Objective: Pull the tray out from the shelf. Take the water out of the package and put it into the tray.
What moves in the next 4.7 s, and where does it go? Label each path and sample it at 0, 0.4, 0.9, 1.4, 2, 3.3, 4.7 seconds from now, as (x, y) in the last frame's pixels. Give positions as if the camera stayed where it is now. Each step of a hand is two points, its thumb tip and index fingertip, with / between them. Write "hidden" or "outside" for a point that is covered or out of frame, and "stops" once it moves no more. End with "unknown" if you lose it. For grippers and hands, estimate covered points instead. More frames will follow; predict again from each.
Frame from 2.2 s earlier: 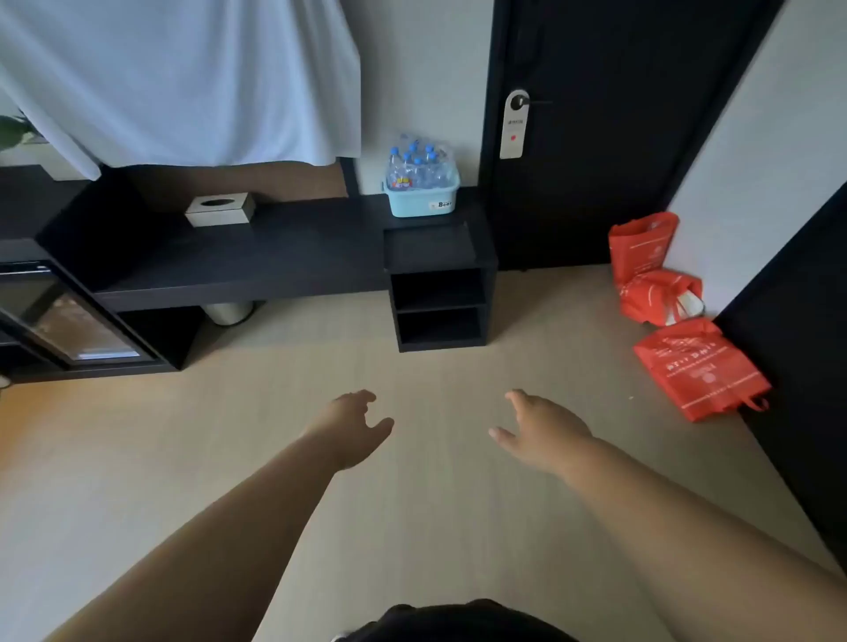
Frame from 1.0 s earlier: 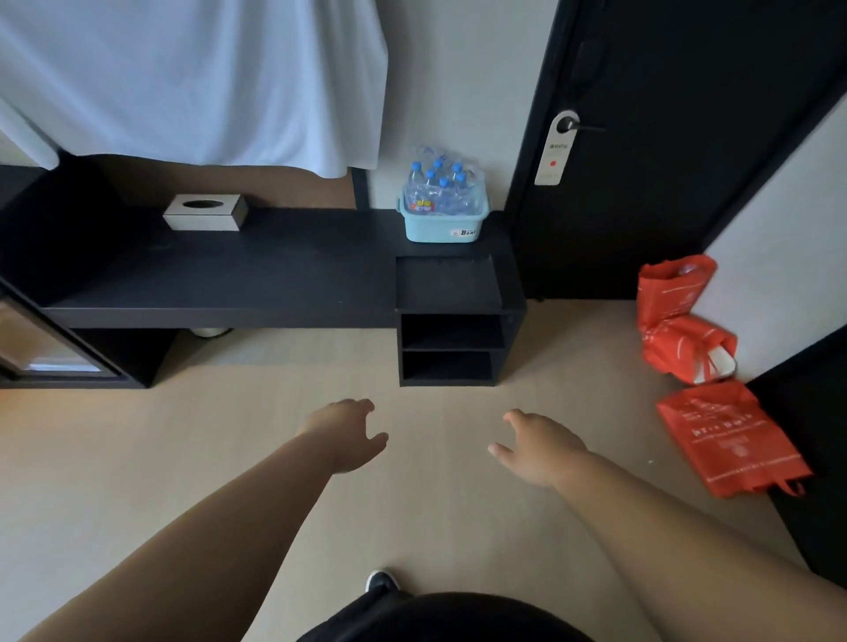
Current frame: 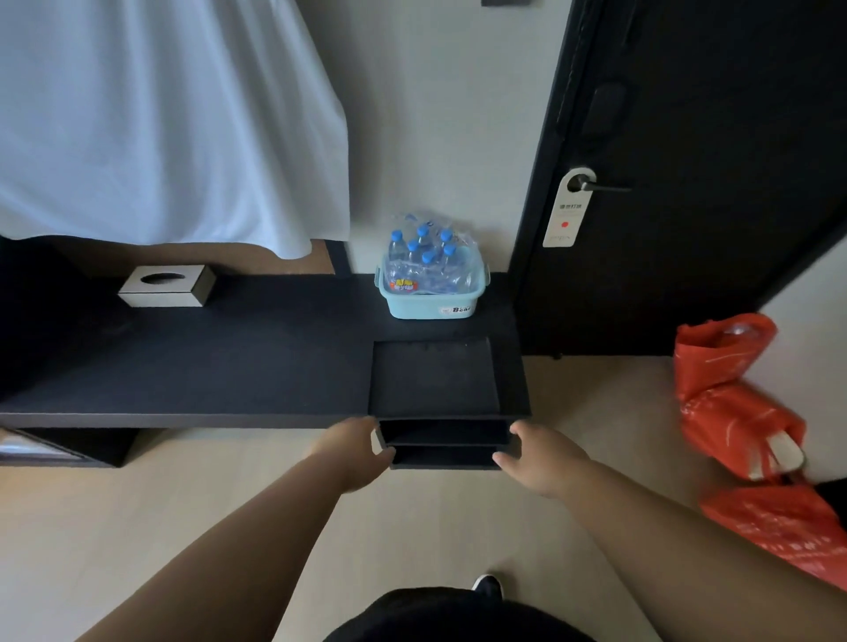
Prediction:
blue-capped water bottle: (413, 263) (413, 263) (413, 263) (413, 263) (413, 263) (392, 211) (387, 355)
blue-capped water bottle: (427, 273) (427, 273) (427, 273) (427, 273) (427, 273) (418, 209) (410, 350)
left hand: (394, 446)/(375, 419) (407, 396)/(389, 383) (398, 325)/(385, 323) (380, 274)/(373, 271) (394, 242)/(390, 245) (391, 200)/(390, 195) (394, 319)/(384, 322)
right hand: (495, 448)/(513, 421) (499, 406)/(513, 387) (476, 337)/(493, 325) (442, 293)/(460, 285) (429, 254)/(442, 251) (421, 201)/(427, 198) (403, 315)/(414, 322)

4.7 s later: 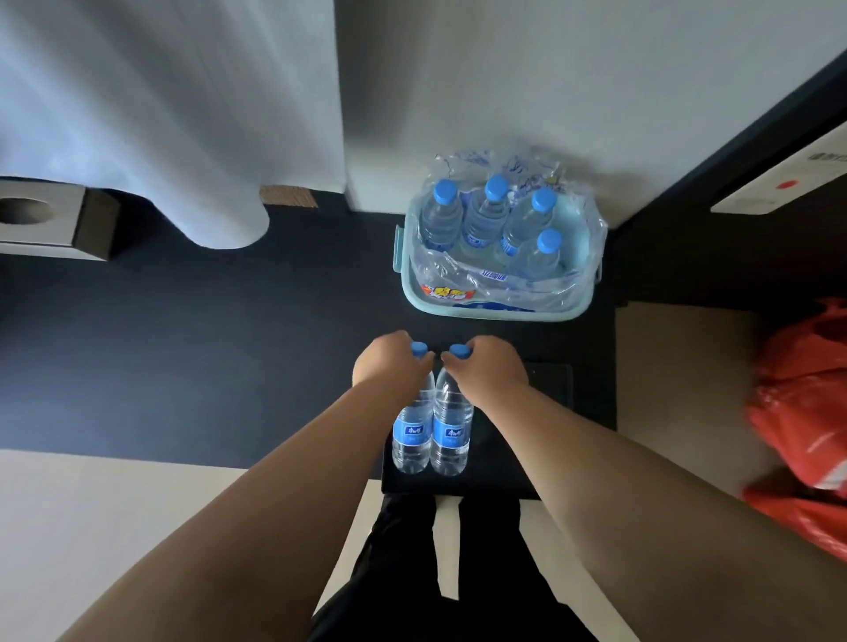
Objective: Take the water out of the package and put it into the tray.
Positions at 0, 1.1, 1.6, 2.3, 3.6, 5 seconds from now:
blue-capped water bottle: (441, 220) (441, 220) (441, 220) (457, 226) (501, 322) (471, 436)
blue-capped water bottle: (487, 217) (487, 217) (487, 217) (491, 222) (584, 324) (512, 437)
left hand: (427, 354)/(409, 357) (409, 366)/(394, 371) (430, 254)/(414, 256) (446, 217)/(442, 205) (536, 282)/(513, 277) (481, 372)/(461, 384)
right hand: (445, 355)/(462, 368) (456, 367)/(466, 363) (494, 257)/(503, 258) (508, 236)/(495, 202) (580, 288)/(591, 273) (510, 378)/(521, 391)

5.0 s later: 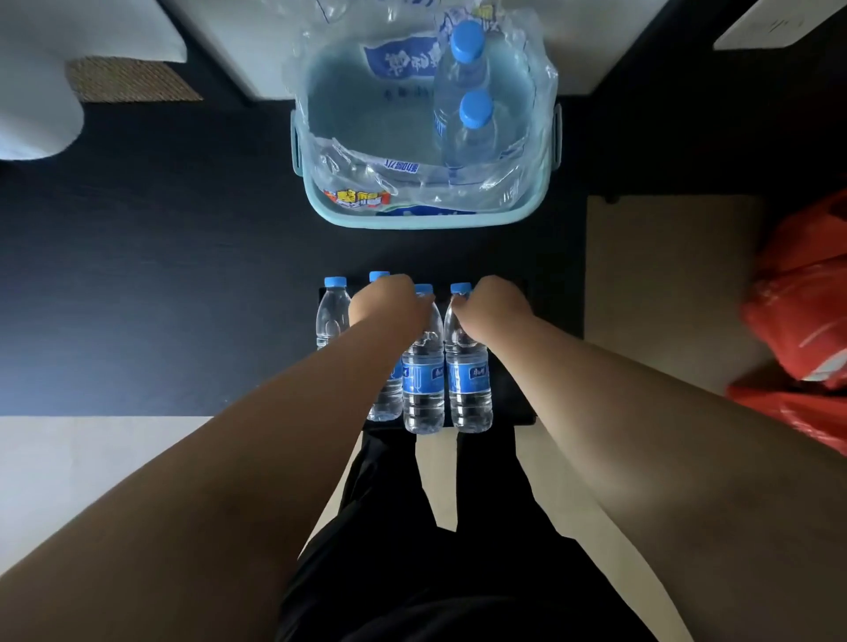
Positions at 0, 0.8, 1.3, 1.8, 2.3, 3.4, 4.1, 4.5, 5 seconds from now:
blue-capped water bottle: (423, 363) (448, 375) stops
blue-capped water bottle: (467, 361) (498, 380) stops
blue-capped water bottle: (459, 75) (459, 75) (459, 75) (449, 83) (405, 70) (411, 365) (421, 354) stops
blue-capped water bottle: (471, 136) (471, 136) (471, 136) (469, 137) (485, 88) (479, 359) (493, 363) stops
left hand: (423, 293)/(401, 309) (401, 209)/(379, 198) (435, 45)/outside (445, 73)/(445, 59) (406, 16)/outside (425, 324)/(411, 321) (422, 283)/(400, 299) (424, 305)/(414, 323) (355, 353)/(337, 355)
right hand: (458, 297)/(472, 311) (493, 218)/(511, 207) (472, 96)/(498, 71) (458, 114)/(486, 98) (495, 43)/(513, 30) (471, 322)/(485, 320) (472, 281)/(498, 295) (482, 280)/(508, 301) (518, 341)/(550, 351)

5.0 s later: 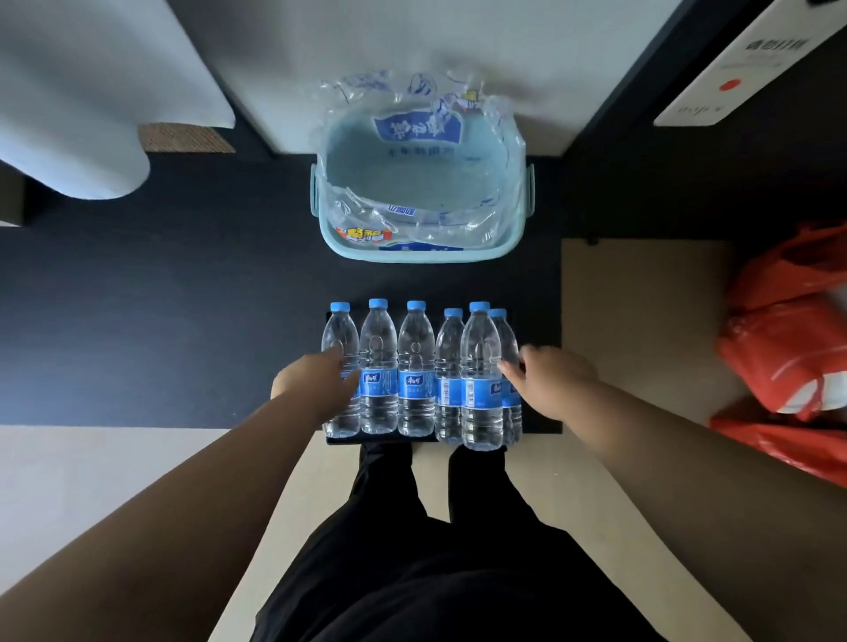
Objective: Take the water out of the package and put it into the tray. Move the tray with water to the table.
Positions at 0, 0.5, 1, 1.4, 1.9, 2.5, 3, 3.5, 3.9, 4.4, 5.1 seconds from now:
black rectangular tray: (423, 376) (423, 376) (422, 376) (420, 378) (414, 365) (377, 334) (299, 341) (247, 465) (58, 586) outside outside
blue-capped water bottle: (340, 368) (340, 368) (340, 368) (341, 360) (284, 360) outside hidden hidden hidden hidden hidden
blue-capped water bottle: (379, 368) (379, 368) (379, 368) (378, 366) (371, 353) (317, 315) (229, 313) (166, 455) outside outside outside
blue-capped water bottle: (450, 377) (450, 377) (450, 377) (444, 372) (439, 365) (400, 373) (284, 422) outside outside outside outside
blue-capped water bottle: (508, 377) (508, 377) (508, 377) (507, 374) (514, 358) (525, 326) (481, 327) (411, 394) (191, 486) outside outside
blue-capped water bottle: (417, 371) (417, 371) (417, 371) (417, 368) (414, 357) (379, 317) (305, 315) (238, 435) (48, 555) outside outside
blue-capped water bottle: (482, 379) (482, 379) (482, 379) (485, 373) (488, 362) (490, 321) (436, 320) (359, 402) (139, 505) outside outside
left hand: (357, 369)/(340, 371) (355, 387)/(329, 389) (371, 365)/(329, 386) (371, 369)/(323, 383) (361, 360)/(324, 365) (306, 318)/(277, 333) (212, 314)/(183, 320) (140, 463)/(145, 474) outside outside outside
right hand: (501, 361)/(530, 371) (508, 371)/(525, 366) (508, 357)/(507, 380) (512, 334)/(502, 377) (513, 323)/(508, 355) (527, 253)/(508, 294) (464, 253)/(458, 289) (342, 345)/(386, 357) (31, 461)/(218, 405) outside outside

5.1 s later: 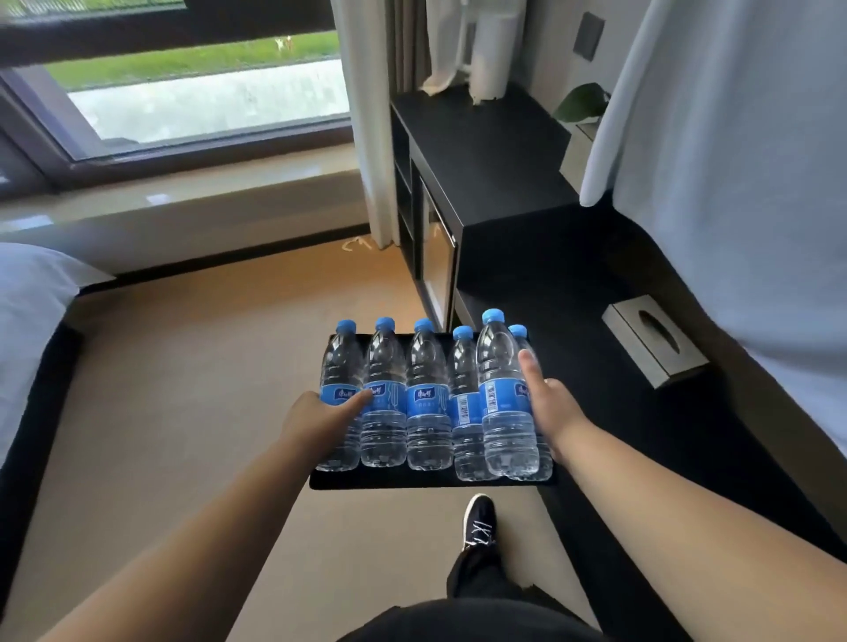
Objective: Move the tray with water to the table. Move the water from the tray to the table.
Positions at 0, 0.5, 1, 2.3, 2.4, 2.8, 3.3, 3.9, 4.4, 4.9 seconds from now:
black rectangular tray: (429, 412) (412, 316) (365, 263) (355, 137) (368, 130) (412, 121) (445, 114) (448, 122) stops
blue-capped water bottle: (340, 394) (330, 324) (293, 278) (314, 138) (328, 130) (382, 114) (435, 99) (444, 104) stops
blue-capped water bottle: (384, 394) (369, 314) (326, 268) (336, 138) (350, 131) (399, 119) (443, 110) (451, 117) stops
blue-capped water bottle: (466, 405) (440, 293) (384, 236) (368, 115) (380, 109) (424, 102) (449, 100) (452, 109) stops
blue-capped water bottle: (533, 402) (491, 263) (419, 201) (385, 87) (398, 82) (441, 81) (457, 88) (456, 99) stops
blue-capped water bottle: (427, 396) (407, 302) (358, 251) (354, 127) (368, 121) (414, 113) (449, 107) (453, 115) stops
blue-capped water bottle: (504, 396) (468, 263) (401, 202) (375, 86) (388, 81) (432, 77) (453, 79) (456, 88) (457, 92) (460, 83)
left hand: (373, 393)/(356, 415) (360, 311)/(349, 333) (319, 259)/(310, 285) (329, 129)/(318, 148) (342, 120)/(332, 139) (393, 110)/(382, 121) (440, 107)/(430, 116) (450, 113)/(441, 123) (445, 117)/(433, 122) (445, 110)/(437, 109)
right hand: (518, 350)/(510, 394) (470, 247)/(474, 292) (408, 194)/(422, 246) (403, 102)/(404, 146) (418, 100)/(418, 143) (464, 106)/(454, 140) (484, 105)/(467, 144) (481, 117)/(468, 143) (479, 116)/(475, 155) (479, 123)/(491, 149)

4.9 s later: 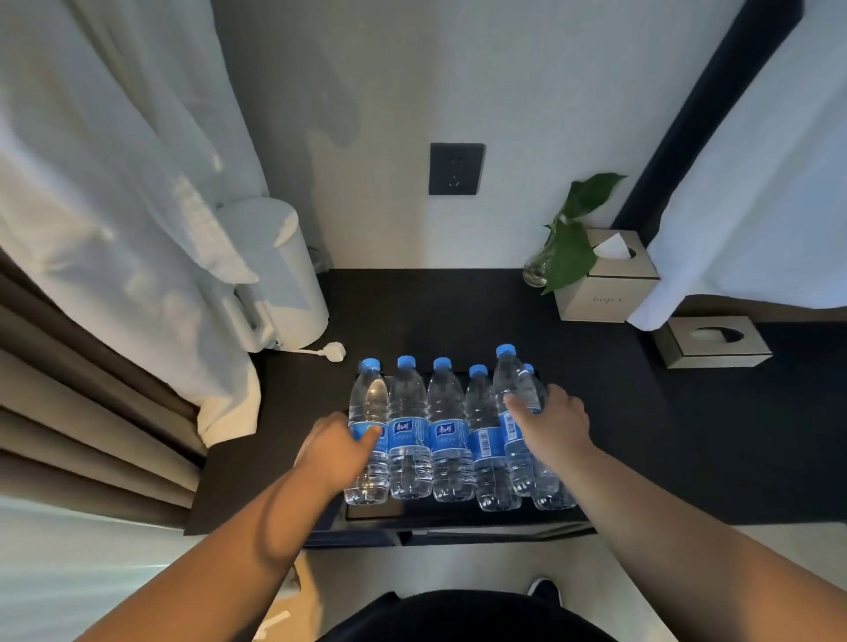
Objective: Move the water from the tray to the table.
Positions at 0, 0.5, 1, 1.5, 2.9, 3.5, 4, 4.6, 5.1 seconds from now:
blue-capped water bottle: (368, 432) (368, 432) (368, 432) (368, 436) (365, 397) (372, 269) (374, 254) stops
blue-capped water bottle: (409, 429) (409, 429) (409, 429) (408, 433) (407, 374) (414, 263) (405, 251) stops
blue-capped water bottle: (488, 439) (488, 439) (488, 439) (488, 439) (488, 439) (488, 439) (488, 439) (488, 439) (419, 416)
blue-capped water bottle: (449, 432) (449, 432) (449, 432) (449, 432) (449, 432) (449, 432) (449, 432) (449, 432) (379, 428)
left hand: (375, 426)/(352, 438) (368, 422)/(351, 422) (377, 406)/(354, 406) (374, 366)/(357, 371) (375, 340)/(356, 338) (379, 226)/(359, 223) (380, 217)/(364, 217) (382, 265)/(361, 261) (383, 355)/(365, 362)
right hand: (508, 394)/(542, 395) (447, 390)/(473, 354) (425, 395)/(432, 377) (392, 366)/(415, 364) (395, 329)/(410, 327) (404, 225)/(406, 215) (403, 218)/(400, 208) (414, 270)/(422, 254) (401, 355)/(415, 357)

